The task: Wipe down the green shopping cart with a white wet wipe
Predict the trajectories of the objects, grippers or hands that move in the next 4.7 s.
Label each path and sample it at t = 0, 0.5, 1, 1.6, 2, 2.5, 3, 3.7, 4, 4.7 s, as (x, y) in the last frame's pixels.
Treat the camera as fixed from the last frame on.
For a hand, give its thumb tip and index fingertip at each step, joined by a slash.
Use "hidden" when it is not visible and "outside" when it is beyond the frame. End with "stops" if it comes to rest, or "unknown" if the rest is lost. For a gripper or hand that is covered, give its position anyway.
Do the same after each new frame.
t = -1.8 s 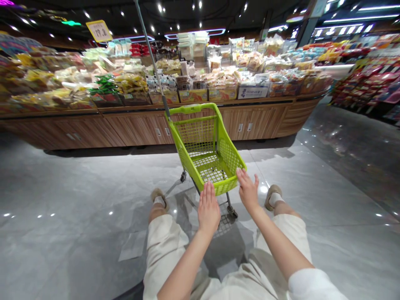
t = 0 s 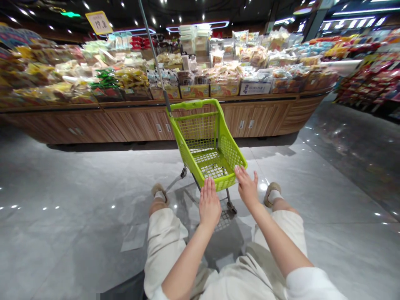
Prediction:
white wet wipe: (237, 169) (244, 166) (239, 168) (235, 169) (221, 175) (218, 176) (215, 178) (219, 175) (243, 166) (226, 173)
right hand: (242, 184)/(233, 167) (250, 180)/(240, 164) (249, 182)/(236, 167) (244, 184)/(232, 168) (234, 190)/(218, 176) (229, 190)/(215, 175) (223, 191)/(212, 176) (230, 191)/(216, 177) (249, 182)/(239, 165) (232, 189)/(223, 171)

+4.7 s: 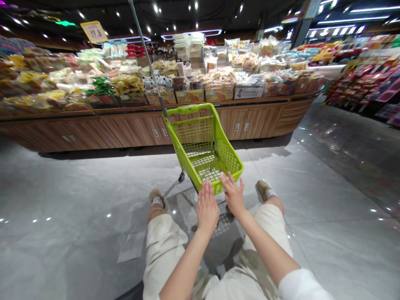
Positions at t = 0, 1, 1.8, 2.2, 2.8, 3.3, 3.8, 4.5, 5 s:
green shopping cart: (202, 151) (202, 150) (202, 150) (202, 150) (202, 151) (201, 151) (204, 157) (220, 155) (230, 155)
white wet wipe: (223, 176) (240, 167) (228, 174) (237, 169) (240, 167) (233, 172) (233, 181) (208, 173) (242, 160)
left hand: (212, 198)/(211, 183) (210, 199)/(210, 183) (212, 198)/(211, 183) (211, 198)/(211, 183) (209, 199)/(210, 183) (208, 200)/(210, 183) (198, 202)/(194, 187) (182, 184)/(184, 179) (200, 193)/(198, 185)
right hand: (229, 192)/(219, 175) (251, 181)/(238, 168) (234, 189)/(225, 173) (245, 184)/(234, 168) (245, 182)/(236, 165) (245, 185)/(231, 171) (243, 192)/(229, 183) (221, 183)/(206, 173) (250, 173)/(238, 158)

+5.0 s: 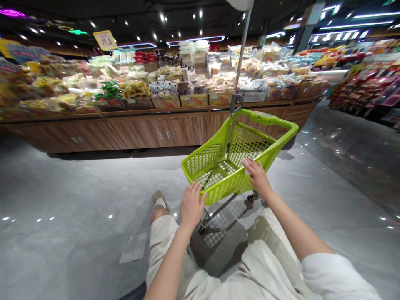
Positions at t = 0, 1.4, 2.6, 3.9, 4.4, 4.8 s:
white wet wipe: (246, 163) (238, 171) (237, 170) (241, 168) (235, 170) (210, 188)
right hand: (253, 176)/(241, 161) (246, 180)/(234, 166) (245, 181)/(233, 168) (248, 180)/(237, 165) (244, 180)/(231, 169) (221, 198)/(208, 189)

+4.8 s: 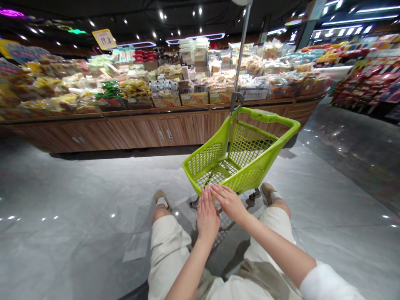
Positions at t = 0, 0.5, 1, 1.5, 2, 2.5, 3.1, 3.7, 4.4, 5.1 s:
white wet wipe: (212, 187) (213, 188) (220, 183) (228, 177) (239, 171) (244, 171) (241, 171) (234, 174) (217, 184) (234, 176)
right hand: (223, 197)/(210, 188) (223, 199)/(210, 187) (229, 196)/(216, 183) (236, 189)/(225, 175) (247, 185)/(235, 169) (251, 182)/(239, 167) (249, 186)/(236, 170) (242, 189)/(230, 174) (228, 197)/(213, 187) (246, 185)/(231, 174)

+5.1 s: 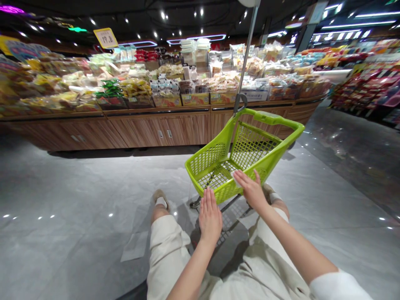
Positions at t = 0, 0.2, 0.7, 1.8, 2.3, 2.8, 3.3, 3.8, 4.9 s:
white wet wipe: (234, 176) (230, 177) (232, 175) (220, 184) (226, 179) (229, 177) (232, 176) (236, 174) (241, 172)
right hand: (246, 185)/(231, 174) (239, 191)/(226, 177) (240, 188)/(229, 174) (230, 197)/(217, 183) (234, 194)/(223, 179) (239, 193)/(226, 178) (241, 191)/(230, 175) (244, 189)/(233, 172) (250, 187)/(238, 170)

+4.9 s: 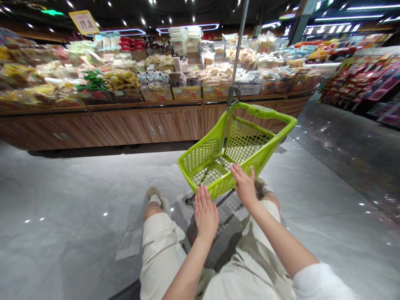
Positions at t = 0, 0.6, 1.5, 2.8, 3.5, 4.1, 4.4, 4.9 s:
white wet wipe: (233, 167) (235, 167) (233, 169) (217, 176) (212, 181) (214, 178) (220, 174) (226, 170)
right hand: (241, 182)/(229, 165) (242, 182)/(230, 165) (243, 181)/(228, 168) (226, 191)/(214, 176) (223, 193)/(208, 182) (228, 190)/(212, 179) (228, 189)/(217, 173) (234, 185)/(223, 169)

